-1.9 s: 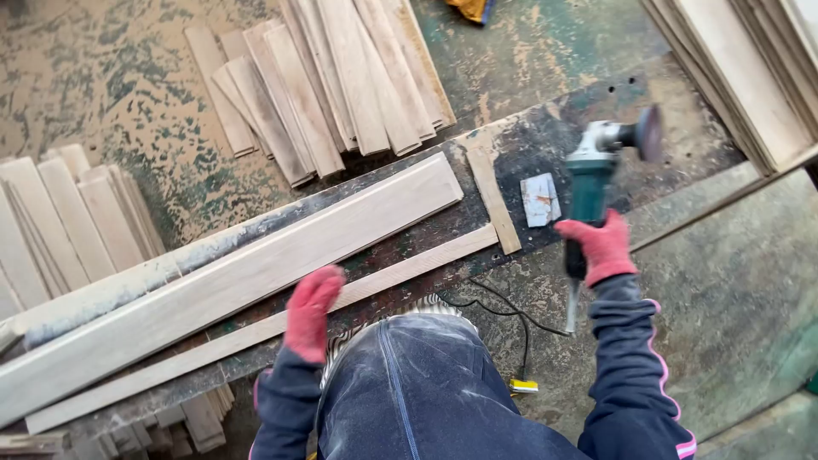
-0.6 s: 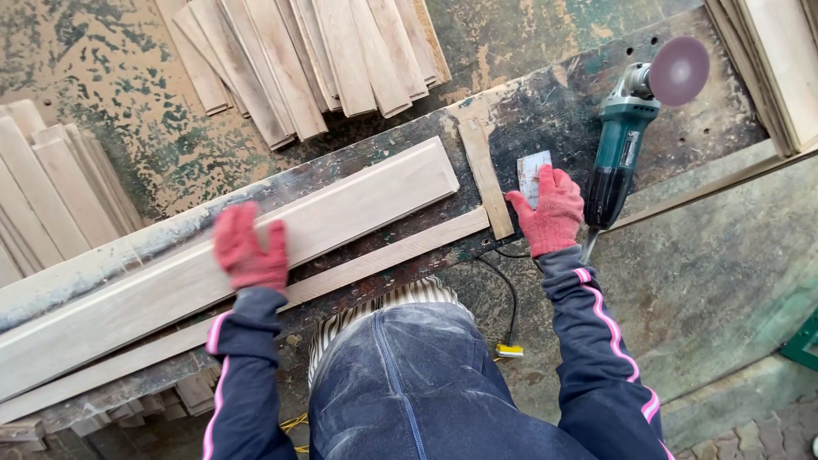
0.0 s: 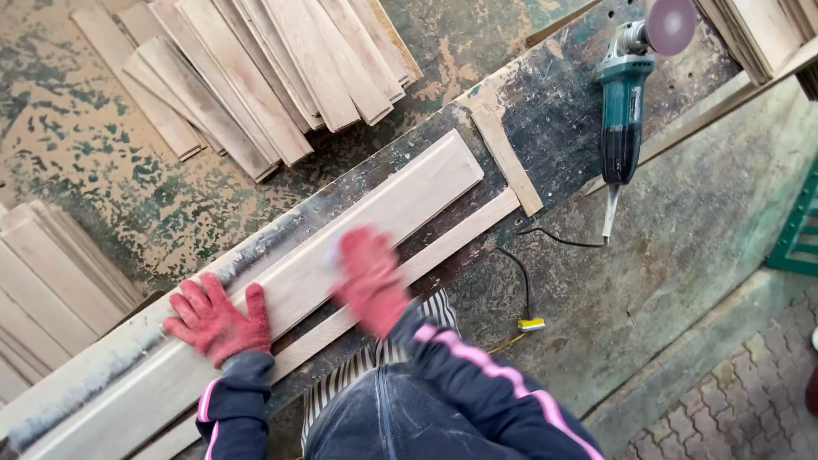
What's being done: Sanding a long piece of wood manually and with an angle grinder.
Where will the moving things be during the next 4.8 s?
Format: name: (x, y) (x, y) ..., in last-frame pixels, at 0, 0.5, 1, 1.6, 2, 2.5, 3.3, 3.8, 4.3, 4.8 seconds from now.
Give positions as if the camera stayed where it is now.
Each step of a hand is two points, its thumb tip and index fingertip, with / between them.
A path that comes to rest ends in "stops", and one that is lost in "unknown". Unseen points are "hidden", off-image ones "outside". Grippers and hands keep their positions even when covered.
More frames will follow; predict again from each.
small folded piece of sandpaper: (340, 250) (414, 188) (449, 142) (451, 178) (452, 147) (345, 236) hidden hidden (440, 152) (440, 160)
long wide pale wooden plank: (243, 327) (223, 302) (223, 297) (227, 298) (226, 302) (234, 308) (233, 308) (238, 309) (244, 312) (246, 314)
left hand: (258, 285)/(203, 276) (240, 275)/(189, 271) (242, 277)/(190, 270) (244, 283)/(194, 268) (244, 283)/(196, 272) (244, 280)/(202, 269) (238, 286)/(205, 271) (242, 285)/(212, 269) (238, 289)/(208, 275) (239, 291)/(206, 276)
right hand: (341, 278)/(348, 243) (403, 207)/(430, 172) (447, 171)/(455, 150) (455, 195)/(457, 190) (452, 165)/(455, 166) (356, 246)/(350, 236) (364, 230)/(355, 208) (334, 259)/(326, 225) (421, 177)/(452, 145) (406, 184)/(441, 152)

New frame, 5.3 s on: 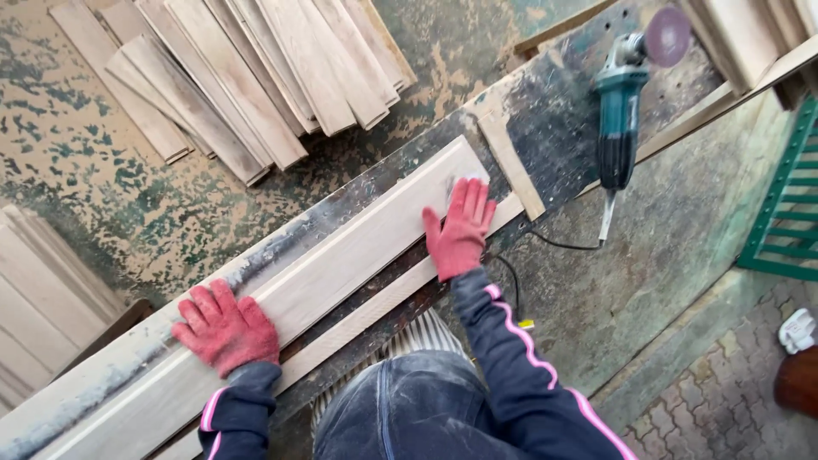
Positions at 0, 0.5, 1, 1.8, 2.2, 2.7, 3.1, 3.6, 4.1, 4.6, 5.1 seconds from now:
small folded piece of sandpaper: (465, 185) (468, 174) (468, 184) (473, 168) (476, 159) (460, 161) hidden hidden hidden (348, 297) (314, 325)
long wide pale wooden plank: (259, 326) (256, 326) (248, 332) (260, 323) (261, 328) (246, 329) (236, 341) (214, 356) (225, 362) (234, 358) (221, 370)
left hand: (250, 297)/(216, 278) (246, 300)/(214, 282) (239, 306)/(209, 288) (251, 295)/(219, 276) (252, 300)/(218, 282) (253, 299)/(219, 280) (249, 303)/(213, 286) (238, 326)/(212, 309) (243, 329)/(217, 313) (236, 307)/(229, 325) (227, 319)/(215, 334)
right hand: (427, 199)/(466, 171) (436, 193)/(474, 167) (435, 202)/(473, 178) (344, 290)/(373, 240) (424, 195)/(455, 160) (411, 213)/(437, 173) (386, 282)/(386, 238) (346, 334)/(333, 293) (356, 329)/(342, 291) (364, 346)/(342, 312) (346, 361)/(317, 336)

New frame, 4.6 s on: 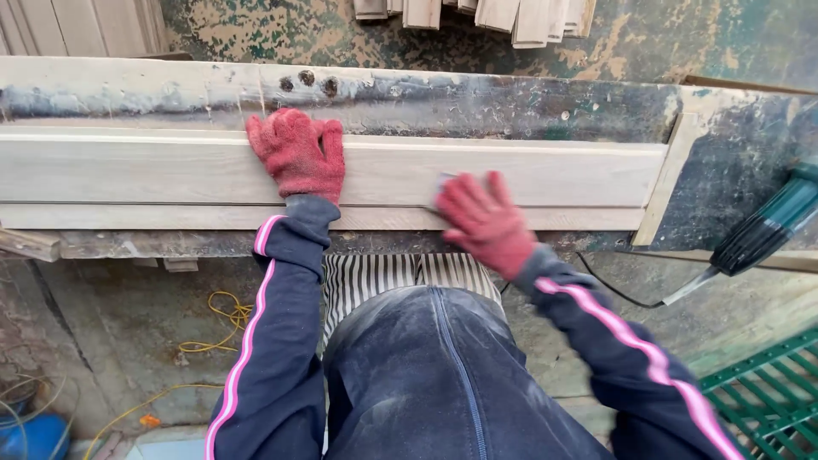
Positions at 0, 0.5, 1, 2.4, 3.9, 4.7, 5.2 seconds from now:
small folded piece of sandpaper: (449, 187) (407, 190) hidden hidden (635, 191) (659, 171) (657, 168)
long wide pale wooden plank: (304, 170) (292, 171) (274, 173) (268, 169) (430, 135) (441, 124) (434, 121)
left hand: (339, 122)/(318, 135) (328, 126)/(310, 133) (323, 126)/(306, 121) (313, 129)/(289, 102) (574, 171)/(576, 121) (580, 159)/(590, 107) (581, 155)/(590, 103)
right hand: (434, 241)/(432, 197) (418, 242)/(400, 202) (398, 245)/(379, 204) (368, 226)/(351, 177) (580, 180)/(632, 179) (633, 163)/(662, 161) (631, 156)/(648, 161)

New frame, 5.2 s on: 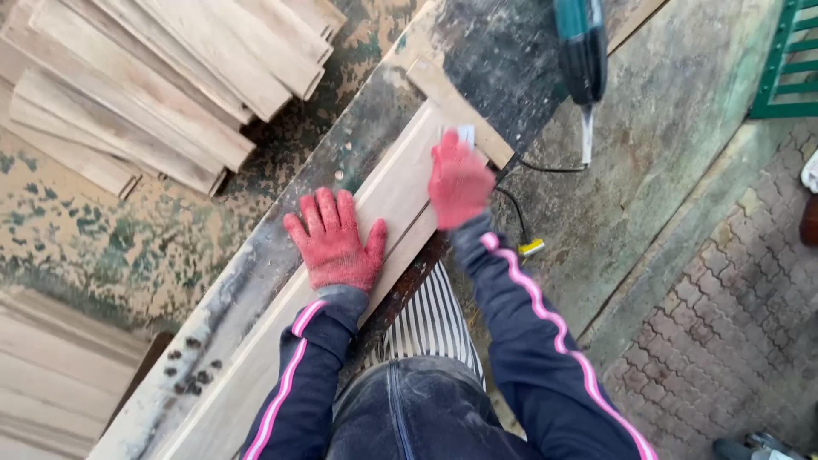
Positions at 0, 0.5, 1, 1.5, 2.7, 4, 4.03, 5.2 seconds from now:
small folded piece of sandpaper: (460, 137) (465, 142) (451, 166) (455, 128) (455, 175) (399, 169) (414, 152) (481, 128)
long wide pale wooden plank: (253, 376) (252, 381) (247, 377) (244, 381) (243, 389) (245, 390) (246, 392) (275, 363)
left hand: (386, 226)/(345, 196) (384, 230)/(345, 201) (383, 227)/(343, 196) (384, 230)/(344, 200) (383, 236)/(344, 207) (333, 239)/(314, 221) (327, 249)/(302, 234) (262, 378)/(210, 395)
right hand: (433, 153)/(449, 140) (440, 153)/(454, 144) (429, 166)/(445, 156) (423, 139)/(440, 127) (433, 173)/(446, 161) (390, 185)/(396, 177) (405, 165)/(413, 161) (442, 191)/(458, 137)

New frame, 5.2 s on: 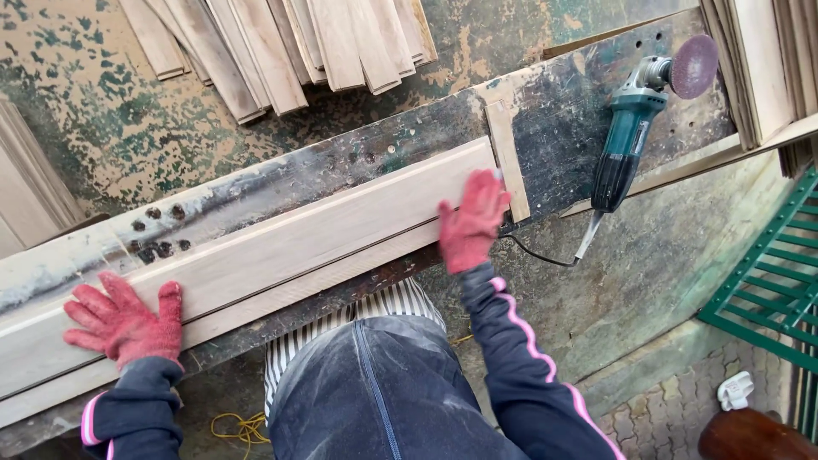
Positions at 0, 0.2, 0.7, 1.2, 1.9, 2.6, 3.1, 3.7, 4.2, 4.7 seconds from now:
long wide pale wooden plank: (192, 284) (193, 289) (149, 308) (138, 310) (144, 315) (144, 313) (152, 315) (205, 274) (138, 307) (114, 312)
left hand: (174, 287)/(103, 279) (173, 288)/(103, 280) (152, 289)/(98, 282) (145, 296)/(94, 284) (142, 302)/(88, 291) (145, 296)/(92, 283) (150, 294)/(94, 282) (54, 330)/outside outside outside
right hand: (437, 209)/(472, 175) (441, 211)/(474, 176) (261, 331)/(234, 285) (257, 337)/(223, 296) (275, 321)/(238, 293) (354, 273)/(325, 244) (253, 324)/(225, 288) (418, 222)/(427, 188) (15, 401)/outside (203, 266)/(202, 253)

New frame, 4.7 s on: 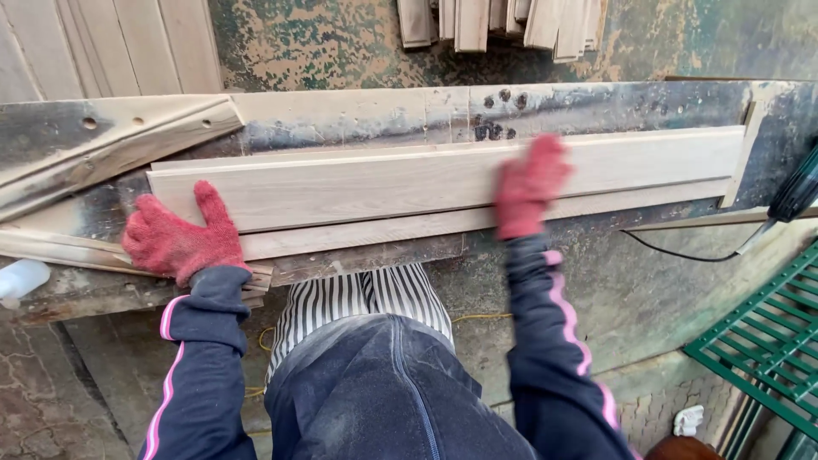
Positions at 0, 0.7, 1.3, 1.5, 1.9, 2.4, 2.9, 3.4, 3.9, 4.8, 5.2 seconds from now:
long wide pale wooden plank: (450, 179) (444, 177) (448, 175) (452, 173) (445, 176) (452, 180) (453, 177) (452, 178) (453, 174) (470, 182) (469, 181)
left hand: (207, 183)/(157, 200) (205, 180)/(158, 200) (208, 181)/(160, 200) (209, 179)/(154, 193) (208, 179)/(157, 195) (212, 181)/(151, 193) (211, 178)/(149, 189) (209, 178)/(147, 186) (198, 181)/(139, 186) (409, 190)/(331, 153) (412, 189)/(332, 156)
right hand: (511, 164)/(543, 150) (369, 196)/(394, 149) (326, 225)/(341, 169) (391, 192)/(405, 151) (355, 213)/(378, 160) (439, 214)/(459, 179) (420, 225)/(441, 186) (492, 186)/(528, 163) (486, 229)/(499, 195) (538, 233)/(520, 194) (538, 241)/(520, 205)

